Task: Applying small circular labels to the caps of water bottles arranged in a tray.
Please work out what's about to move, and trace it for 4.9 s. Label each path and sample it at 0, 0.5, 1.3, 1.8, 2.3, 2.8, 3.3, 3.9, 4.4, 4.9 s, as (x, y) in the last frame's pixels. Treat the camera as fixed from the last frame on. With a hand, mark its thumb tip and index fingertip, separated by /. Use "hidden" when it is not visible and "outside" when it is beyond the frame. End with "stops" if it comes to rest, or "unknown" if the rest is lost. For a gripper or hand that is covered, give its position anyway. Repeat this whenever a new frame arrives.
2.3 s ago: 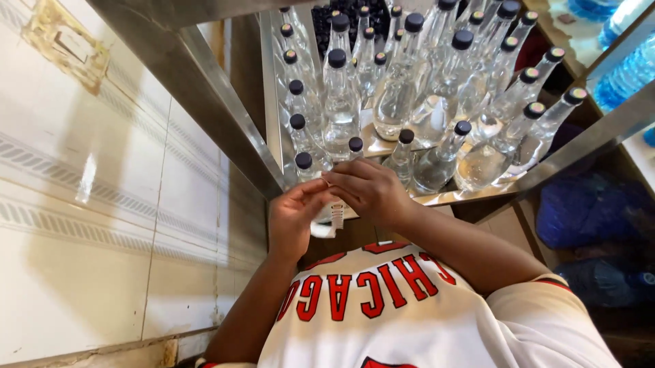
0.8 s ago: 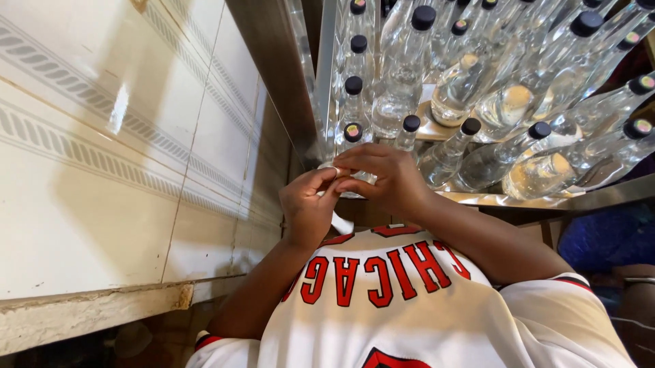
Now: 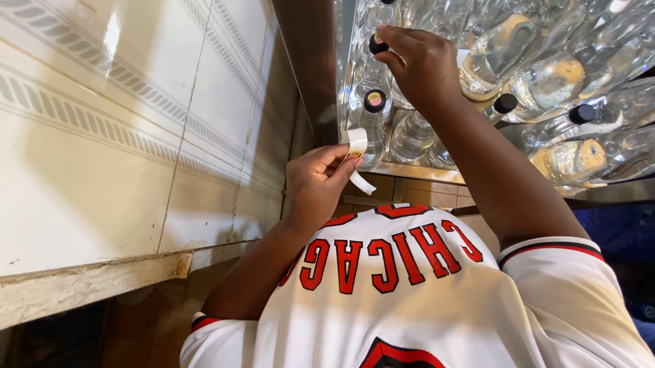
white sticker backing strip: (357, 153) (352, 156) (362, 161) (346, 175) (357, 156) (343, 171) (362, 175) (427, 171) (419, 146) (412, 151)
round pink and yellow sticker: hidden hidden hidden hidden hidden hidden hidden (452, 138) (451, 102) (448, 96)
left hand: (360, 161)/(356, 149) (358, 157)/(354, 140) (355, 151)/(359, 146) (350, 151)/(350, 149) (357, 161)/(354, 156) (349, 167)/(343, 162) (365, 169)/(362, 163) (441, 155)/(444, 136) (419, 147)/(423, 133) (413, 140)/(413, 130)
right hand: (378, 54)/(379, 31) (392, 50)/(397, 29) (359, 144)/(358, 138) (355, 148)/(355, 144) (399, 0)/(406, 30) (383, 26)/(385, 39) (392, 22)/(389, 23) (447, 147)/(450, 127) (447, 100)/(451, 91) (439, 104)/(437, 91)

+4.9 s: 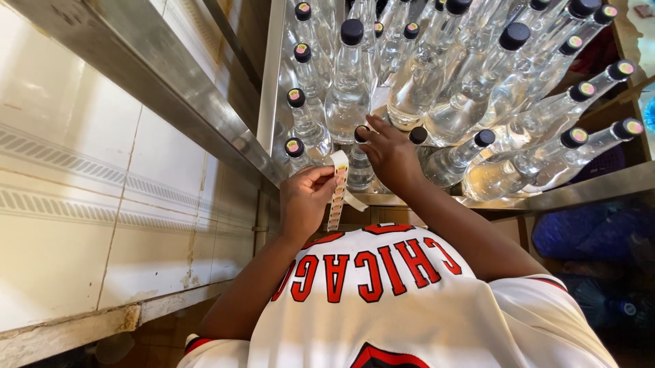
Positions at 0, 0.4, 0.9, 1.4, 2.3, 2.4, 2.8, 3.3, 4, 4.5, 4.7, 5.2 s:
white sticker backing strip: (339, 187) (365, 205) (390, 174) (386, 186) (416, 179) (410, 172) (423, 178) (413, 182) (402, 177) (388, 215) (387, 165) (350, 175)
round pink and yellow sticker: hidden hidden (401, 167) (414, 133) stops
round pink and yellow sticker: hidden hidden hidden hidden hidden hidden hidden hidden hidden hidden (401, 158) (350, 29)
left hand: (338, 177)/(337, 168) (363, 172)/(370, 167) (383, 180)/(391, 172) (389, 185)/(392, 177) (410, 183)/(420, 175) (410, 181)/(424, 178) (417, 183)/(423, 165) (415, 183)/(418, 175) (412, 156)/(410, 159) (400, 168)/(400, 157) (387, 164)/(387, 154) (351, 157)/(343, 147)
right hand: (363, 141)/(359, 130) (361, 173)/(359, 161) (404, 163)/(401, 160) (410, 142)/(414, 132) (423, 175)/(416, 173) (431, 175)/(423, 171) (428, 191)/(432, 165) (478, 143)/(491, 130) (475, 149)/(491, 130) (405, 162)/(399, 155) (393, 152)/(384, 151) (348, 46)/(343, 15)

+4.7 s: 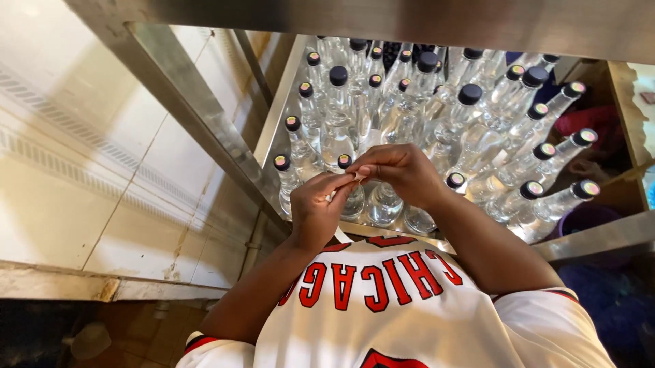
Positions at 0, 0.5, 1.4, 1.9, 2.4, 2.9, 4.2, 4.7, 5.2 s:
white sticker backing strip: (353, 182) (325, 190) (325, 187) (324, 172) (314, 175) (319, 176) (360, 182) (354, 177) (360, 174)
round pink and yellow sticker: (360, 174) (337, 69) stops
left hand: (354, 182)/(354, 172) (327, 173)/(323, 165) (329, 158)/(325, 149) (325, 169)/(325, 159) (313, 165)/(319, 158) (320, 160)/(326, 152) (358, 171)/(360, 161) (353, 165)/(357, 159) (362, 157)/(370, 151)
right hand: (358, 170)/(351, 168) (338, 84)/(335, 59) (320, 159)/(319, 146) (364, 40)/(364, 53) (361, 52)/(363, 51) (351, 86)/(348, 79) (448, 52)/(446, 63) (457, 60)/(428, 51) (463, 70)/(429, 50)

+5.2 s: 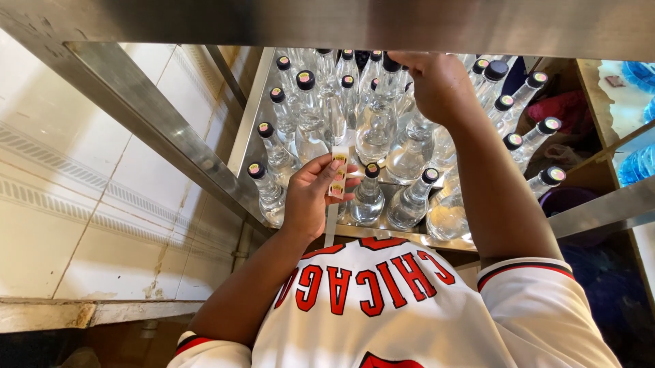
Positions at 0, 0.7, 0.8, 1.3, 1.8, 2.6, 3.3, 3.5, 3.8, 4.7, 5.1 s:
white sticker backing strip: (337, 182) (371, 167) (374, 167) (365, 174) (365, 171) (358, 189) (360, 188) (361, 191) (362, 192) (348, 199) (344, 196)
left hand: (337, 165)/(345, 158) (370, 173)/(372, 161) (371, 174)/(374, 161) (365, 168)/(367, 155) (367, 167)/(369, 158) (369, 182)/(371, 174) (374, 195)/(371, 172) (376, 194)/(371, 174) (378, 197)/(371, 179) (350, 201)/(348, 193) (355, 205)/(356, 198)
right hand: (429, 73)/(396, 55) (373, 162)/(367, 158) (381, 160)/(369, 160) (426, 93)/(431, 81) (426, 105)/(433, 87) (364, 176)/(361, 173) (450, 55)/(452, 56) (457, 62)/(456, 72) (459, 59)/(460, 63) (355, 203)/(350, 199) (357, 208)/(358, 208)

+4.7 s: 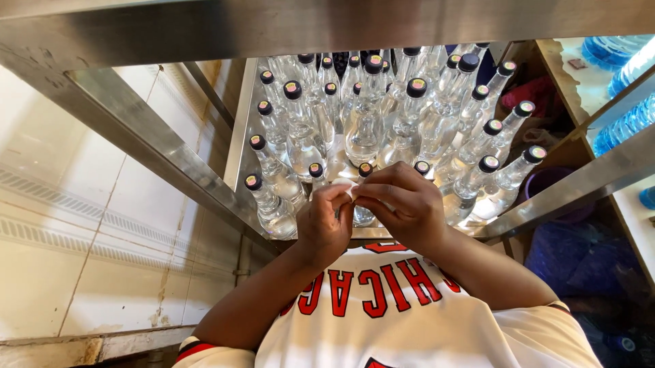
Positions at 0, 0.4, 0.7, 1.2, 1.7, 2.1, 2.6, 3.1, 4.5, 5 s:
white sticker backing strip: (350, 192) (346, 189) (339, 194) (349, 190) (352, 184) (353, 183) (371, 185) (414, 201) outside hidden
round pink and yellow sticker: hidden hidden hidden (365, 201) hidden hidden hidden (468, 59) hidden hidden
left hand: (352, 196)/(349, 188) (358, 198)/(358, 191) (357, 209)/(356, 200) (359, 197)/(345, 190) (368, 211)/(345, 184) (367, 207)/(347, 183) (384, 206)/(364, 184) (415, 202)/(409, 196) outside outside
right hand: (358, 195)/(353, 191) (361, 199)/(363, 198) (360, 199)/(360, 202) (369, 194)/(371, 201) (470, 56)/(470, 45) (473, 57)/(471, 43) (471, 56)/(472, 50) (482, 54)/(473, 58) outside outside

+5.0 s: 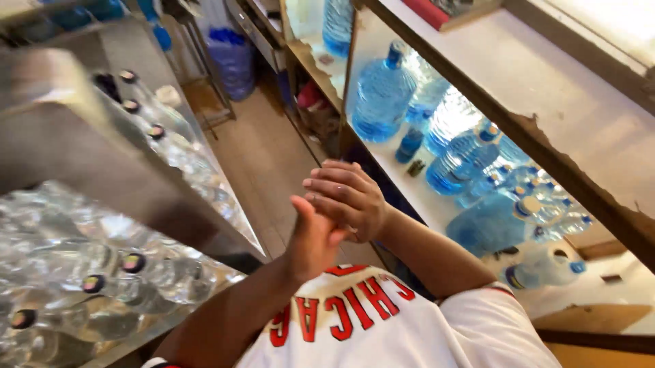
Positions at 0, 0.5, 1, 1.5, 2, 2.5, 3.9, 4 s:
left hand: (293, 194)/(364, 174) (338, 183)/(333, 161) (321, 106)/(306, 110) (362, 26)/(358, 25) (396, 26)/(394, 25) (362, 1)/(357, 3) outside outside
right hand: (333, 247)/(305, 199) (408, 143)/(398, 156) (327, 207)/(319, 207) (314, 68)/(311, 67) (455, 2)/outside outside outside outside

